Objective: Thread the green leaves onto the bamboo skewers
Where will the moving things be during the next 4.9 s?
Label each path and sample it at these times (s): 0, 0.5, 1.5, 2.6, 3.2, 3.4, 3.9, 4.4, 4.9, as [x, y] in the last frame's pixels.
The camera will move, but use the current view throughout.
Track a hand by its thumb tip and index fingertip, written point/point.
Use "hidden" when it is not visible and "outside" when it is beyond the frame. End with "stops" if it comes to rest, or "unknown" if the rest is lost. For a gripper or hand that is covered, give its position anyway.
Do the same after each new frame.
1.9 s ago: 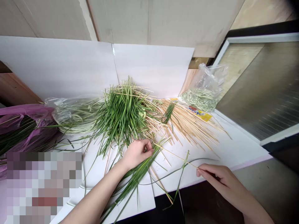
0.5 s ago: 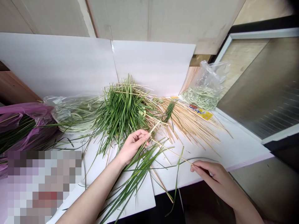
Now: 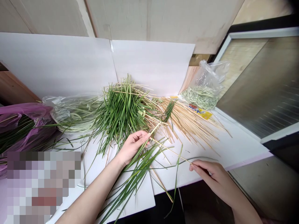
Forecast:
bamboo skewer: [173, 152] [172, 151] [169, 150] [166, 150] stops
thin green chive leaf: [176, 179] [175, 178] [171, 177] [166, 180] stops
green chive stalk: [132, 161] [133, 161] [136, 161] [139, 168] [143, 173] [143, 174] [144, 172] [144, 172] hidden
left hand: [150, 136]/[150, 140] [150, 136]/[147, 141] [149, 135]/[146, 141] [158, 141]/[161, 151] [160, 152]/[164, 156] [162, 157]/[163, 153] [155, 141]/[153, 140] [148, 135]/[150, 138] [144, 132]/[147, 136]
right hand: [193, 165]/[192, 174] [192, 164]/[190, 173] [187, 163]/[184, 171] [181, 163]/[180, 172] stops

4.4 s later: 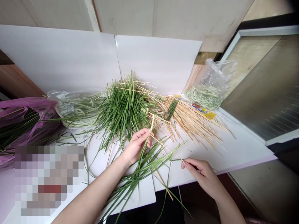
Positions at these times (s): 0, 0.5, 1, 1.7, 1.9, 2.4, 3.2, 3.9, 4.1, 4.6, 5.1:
left hand: [151, 132]/[153, 135] [147, 129]/[149, 133] [149, 130]/[148, 135] [151, 130]/[148, 137] [151, 131]/[149, 137] [160, 139]/[156, 145] [149, 131]/[159, 136] [154, 147]/[160, 144] [154, 141]/[156, 138] [148, 130]/[149, 131] [148, 130]/[150, 132]

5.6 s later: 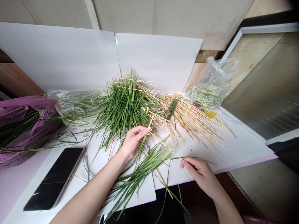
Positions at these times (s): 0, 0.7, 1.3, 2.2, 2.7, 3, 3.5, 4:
green chive stalk: [138, 156] [137, 157] [142, 166] [140, 166] hidden hidden hidden hidden
green chive stalk: hidden hidden hidden hidden hidden [136, 168] [136, 158] [136, 159]
left hand: [150, 130]/[149, 132] [153, 132]/[151, 134] [145, 143]/[145, 139] [8, 173]/[37, 185] [157, 147]/[159, 145] [157, 141]/[156, 142] [148, 130]/[149, 131] [149, 132]/[149, 132]

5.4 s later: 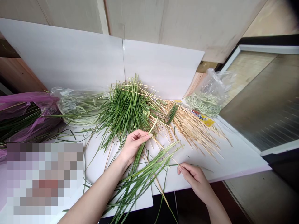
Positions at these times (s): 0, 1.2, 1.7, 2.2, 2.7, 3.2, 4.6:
bamboo skewer: [166, 151] [166, 151] [166, 151] [167, 152] [166, 151] [170, 157] [169, 150]
green chive stalk: [136, 162] [136, 162] [136, 163] [136, 163] [137, 166] [145, 167] [149, 166]
left hand: [152, 136]/[148, 135] [151, 136]/[149, 136] [152, 136]/[149, 136] [153, 138]/[150, 137] [159, 143]/[155, 146] [155, 149]/[161, 150] [151, 134]/[148, 137]
right hand: [180, 167]/[181, 176] [180, 166]/[181, 177] [180, 167]/[182, 177] [180, 167]/[182, 177] [180, 167]/[181, 177] [184, 170]/[186, 181] [184, 165]/[183, 174]

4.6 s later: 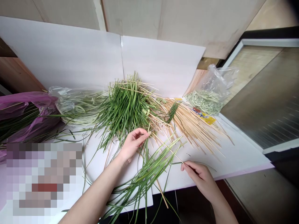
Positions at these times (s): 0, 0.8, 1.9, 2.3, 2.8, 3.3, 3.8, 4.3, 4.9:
green chive stalk: [143, 163] [144, 161] [145, 163] [146, 163] [146, 163] [146, 164] [147, 168] [148, 170] hidden
left hand: [151, 133]/[147, 136] [149, 131]/[148, 132] [150, 134]/[149, 136] [151, 135]/[150, 137] [151, 135]/[149, 137] [153, 139]/[149, 141] [157, 143]/[158, 143] [150, 147]/[148, 145] [150, 136]/[148, 136]

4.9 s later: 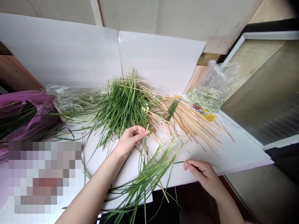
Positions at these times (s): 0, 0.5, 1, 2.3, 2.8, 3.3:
bamboo skewer: [170, 149] [169, 150] [169, 150] [167, 150] [168, 147] [161, 114]
green chive stalk: [141, 161] [142, 160] [142, 161] [144, 164] [146, 162] [137, 141]
left hand: [149, 133]/[147, 134] [151, 132]/[150, 133] [151, 134]/[150, 133] [155, 138]/[152, 136] [153, 133]/[153, 131] [37, 84]/[55, 81]
right hand: [187, 163]/[187, 172] [186, 163]/[186, 173] [185, 164]/[185, 173] [183, 164]/[183, 173] [183, 162]/[179, 168] [193, 132]/[188, 136]

